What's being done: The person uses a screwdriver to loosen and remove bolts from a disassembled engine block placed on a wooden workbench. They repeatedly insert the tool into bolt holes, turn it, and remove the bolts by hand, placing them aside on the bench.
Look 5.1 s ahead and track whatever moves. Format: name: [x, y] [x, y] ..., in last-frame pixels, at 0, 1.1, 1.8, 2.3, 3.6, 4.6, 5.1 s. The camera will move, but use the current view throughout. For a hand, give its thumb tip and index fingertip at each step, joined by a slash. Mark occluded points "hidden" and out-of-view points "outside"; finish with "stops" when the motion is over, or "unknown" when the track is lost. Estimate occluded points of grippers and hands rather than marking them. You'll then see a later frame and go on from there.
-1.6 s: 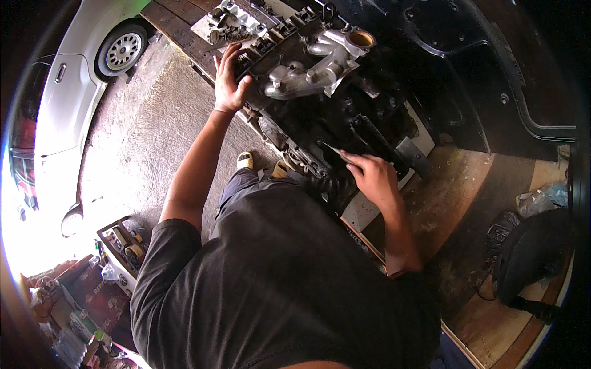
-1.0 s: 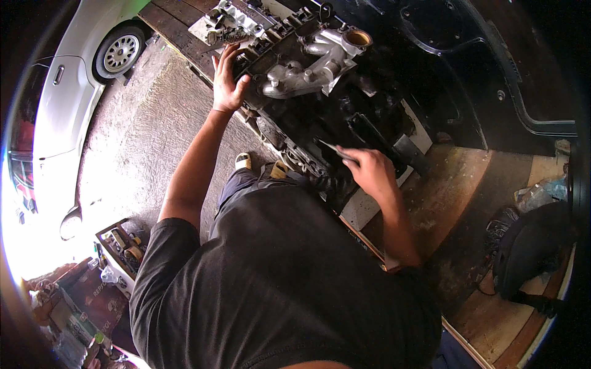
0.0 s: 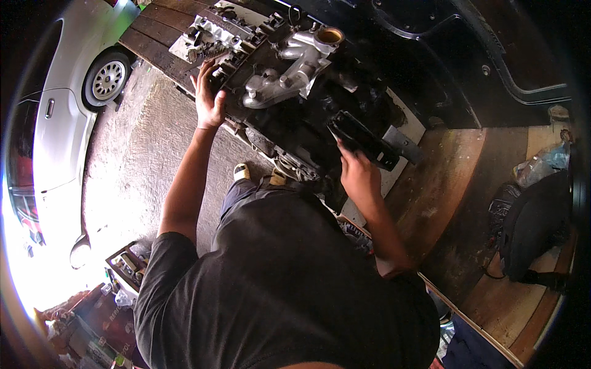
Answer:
dark-handled screwdriver: [339, 142] [336, 140] [327, 116] [333, 123] [339, 129] [315, 115] [331, 116]
left hand: [226, 91]/[218, 63] [264, 86]/[260, 58] [251, 77]/[250, 57] [254, 79]/[249, 61] [244, 85]/[244, 60] stops
right hand: [341, 157]/[336, 139] [336, 149]/[336, 136] [333, 129]/[331, 120] [337, 136]/[333, 124] [344, 139]/[339, 128] [328, 129]/[318, 116] [339, 123]/[338, 113]

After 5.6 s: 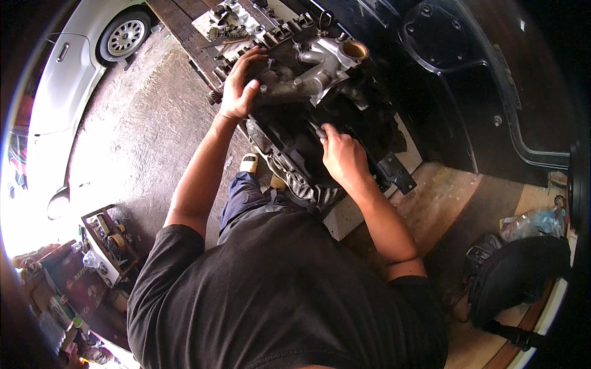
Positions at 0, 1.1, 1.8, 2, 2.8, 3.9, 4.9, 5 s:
dark-handled screwdriver: [320, 132] [312, 126] [310, 123] [318, 128] [320, 127] [323, 132] [337, 138] [341, 133]
right hand: [324, 138]/[327, 132] [314, 131]/[316, 125] [313, 128]/[315, 122] [319, 132]/[320, 126] [324, 131]/[325, 123] [324, 131]/[327, 126] [338, 141]/[339, 129] [344, 139]/[344, 127]

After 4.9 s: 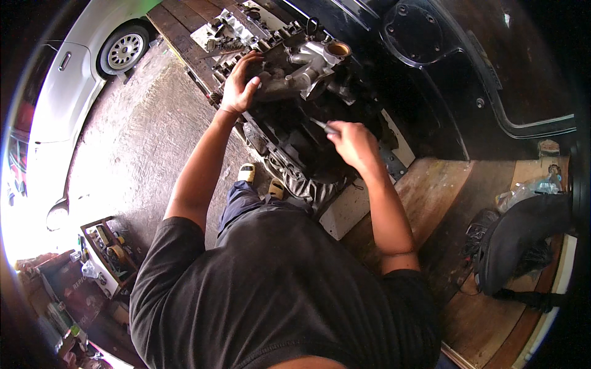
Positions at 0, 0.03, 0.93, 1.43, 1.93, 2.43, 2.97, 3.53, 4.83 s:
dark-handled screwdriver: [329, 129] [332, 124] [343, 156] [333, 157] [328, 151] [332, 140] [322, 138] [333, 135] [326, 120]
engine block with silver manifold: [309, 108] [310, 107] [305, 107] [307, 106] [306, 106] [306, 107] [305, 106] [306, 107] [297, 97]
left hand: [260, 78]/[259, 57] [260, 78]/[260, 56] [260, 77]/[259, 56] [261, 78]/[259, 57] [262, 78]/[260, 57] [263, 78]/[262, 58] [261, 79]/[261, 59] [258, 76]/[262, 60] [259, 73]/[271, 59]
right hand: [329, 131]/[330, 121] [334, 129]/[335, 119] [346, 163]/[345, 150] [336, 167]/[338, 152] [328, 157]/[328, 141] [334, 143]/[333, 132] [327, 141]/[326, 130] [335, 141]/[335, 130] [323, 125]/[327, 114]

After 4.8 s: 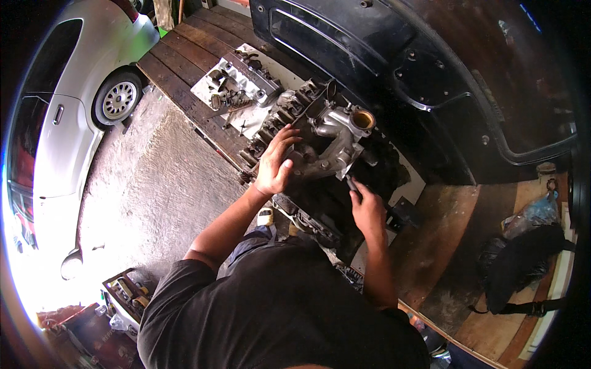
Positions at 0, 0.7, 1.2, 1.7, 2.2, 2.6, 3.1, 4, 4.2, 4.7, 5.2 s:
dark-handled screwdriver: [353, 185] [357, 191] [352, 188] [356, 195] [357, 197] [363, 197] [359, 197] [353, 203] [351, 191] [350, 183] [352, 190]
left hand: [294, 161]/[298, 138] [296, 159]/[299, 136] [291, 154]/[289, 130] [289, 145]/[284, 125] [287, 148]/[282, 130] [290, 150]/[284, 132] [289, 150]/[283, 132] [286, 150]/[282, 135] [287, 151]/[282, 135] [291, 153]/[291, 137] [305, 154]/[308, 133]
right hand: [351, 192]/[353, 179] [359, 197]/[361, 186] [356, 191]/[357, 181] [358, 198]/[361, 190] [361, 200]/[363, 193] [364, 200]/[366, 192] [361, 202]/[362, 191] [355, 207]/[355, 198] [352, 196]/[353, 188] [349, 188]/[353, 178] [351, 198]/[356, 188]

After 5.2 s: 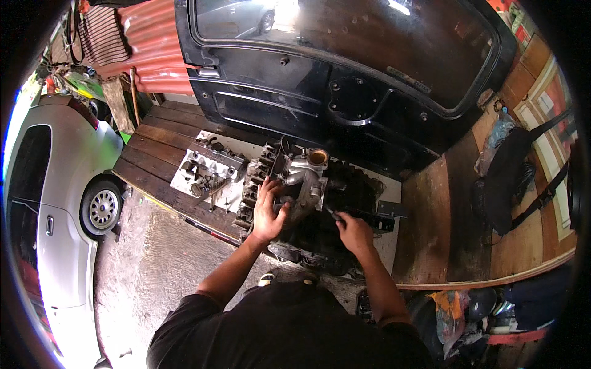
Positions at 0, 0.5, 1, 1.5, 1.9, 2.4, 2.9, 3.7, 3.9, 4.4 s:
dark-handled screwdriver: [336, 217] [339, 220] [336, 222] [339, 226] [342, 227] [355, 238] [351, 244] [363, 225] [353, 222] [358, 223]
left hand: [285, 204]/[281, 186] [288, 201]/[284, 187] [285, 200]/[283, 187] [280, 199]/[279, 186] [278, 199]/[276, 186] [281, 202]/[279, 189] [285, 205]/[284, 193] [278, 196]/[277, 185] stops
right hand: [338, 223]/[339, 214] [341, 227]/[342, 218] [335, 228]/[338, 219] [339, 232]/[341, 223] [345, 232]/[345, 223] [356, 244]/[358, 234] [353, 251]/[354, 242] [364, 229]/[365, 223] [354, 225]/[356, 218] [361, 228]/[362, 220]

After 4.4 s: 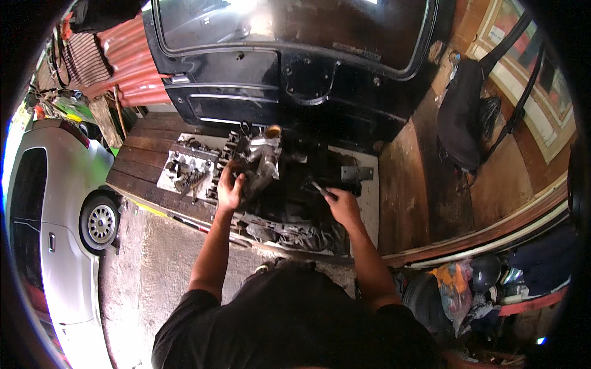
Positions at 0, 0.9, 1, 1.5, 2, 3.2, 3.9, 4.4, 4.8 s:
dark-handled screwdriver: [325, 193] [326, 190] [333, 193] [330, 187] [332, 191] [322, 203] stops
left hand: [242, 175]/[239, 165] [240, 175]/[239, 167] [240, 176]/[238, 168] [238, 175]/[236, 167] [240, 175]/[241, 170] [248, 180]/[248, 171] [253, 184]/[254, 174] stops
right hand: [328, 196]/[329, 190] [327, 195]/[329, 189] [335, 196]/[336, 191] [332, 191]/[332, 187] [333, 193]/[335, 189] [331, 223]/[324, 201] [330, 214]/[326, 200] [327, 216]/[326, 204] [326, 217]/[326, 207]

